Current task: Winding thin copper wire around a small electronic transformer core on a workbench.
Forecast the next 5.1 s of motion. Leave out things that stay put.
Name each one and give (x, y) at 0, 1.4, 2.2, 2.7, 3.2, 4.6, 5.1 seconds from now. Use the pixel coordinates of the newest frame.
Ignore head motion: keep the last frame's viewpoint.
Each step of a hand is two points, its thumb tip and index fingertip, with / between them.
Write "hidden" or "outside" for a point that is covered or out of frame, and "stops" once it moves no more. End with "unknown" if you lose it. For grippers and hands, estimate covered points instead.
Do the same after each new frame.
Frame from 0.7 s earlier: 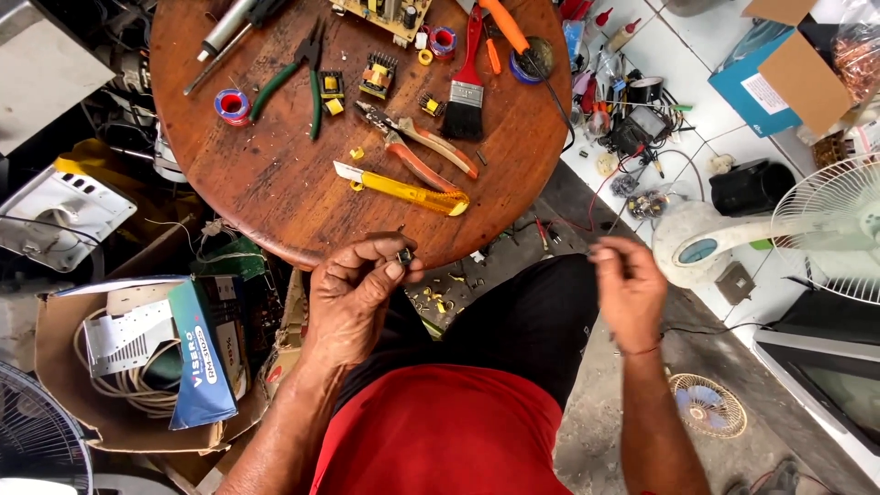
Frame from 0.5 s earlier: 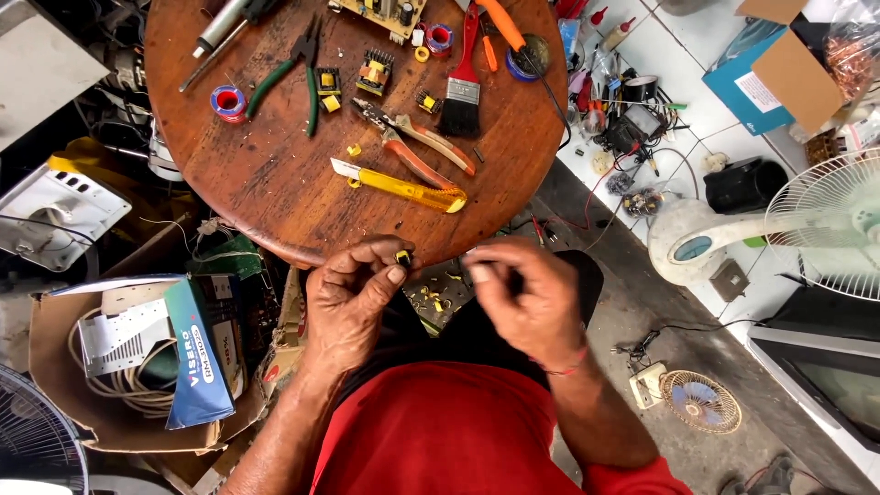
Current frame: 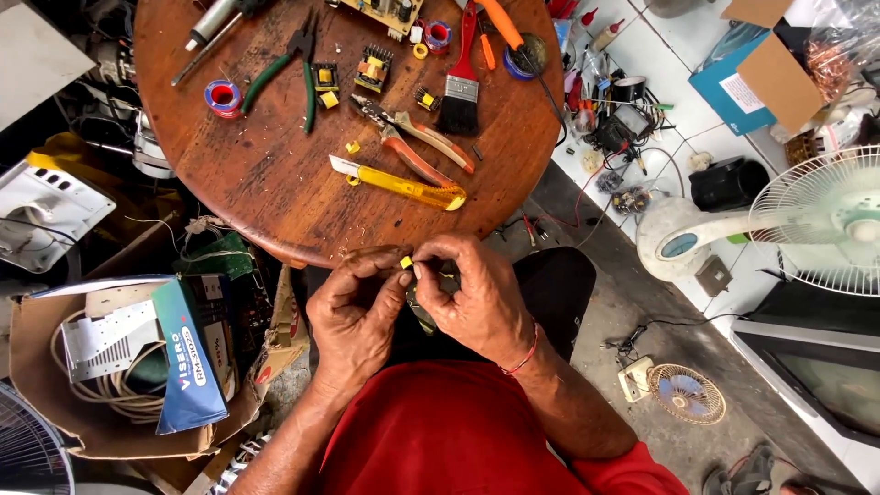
small yellow transformer core: (406, 263) (342, 295) (332, 273) (340, 256) (354, 244) (365, 260) (365, 265)
yellow utility knife: (399, 184) (399, 184) (399, 184) (362, 175) (394, 285) (387, 292) (389, 296)
left hand: (412, 272)/(400, 259) (344, 298)/(334, 295) (332, 280)/(323, 273) (333, 261)/(331, 252) (352, 250)/(345, 248) (367, 266)/(351, 269) (365, 273)/(359, 280)
right hand: (415, 262)/(417, 247) (830, 181)/outside (760, 105)/(792, 69) (368, 189)/(364, 162) (395, 298)/(379, 243) (395, 304)/(359, 256) (397, 311)/(368, 262)

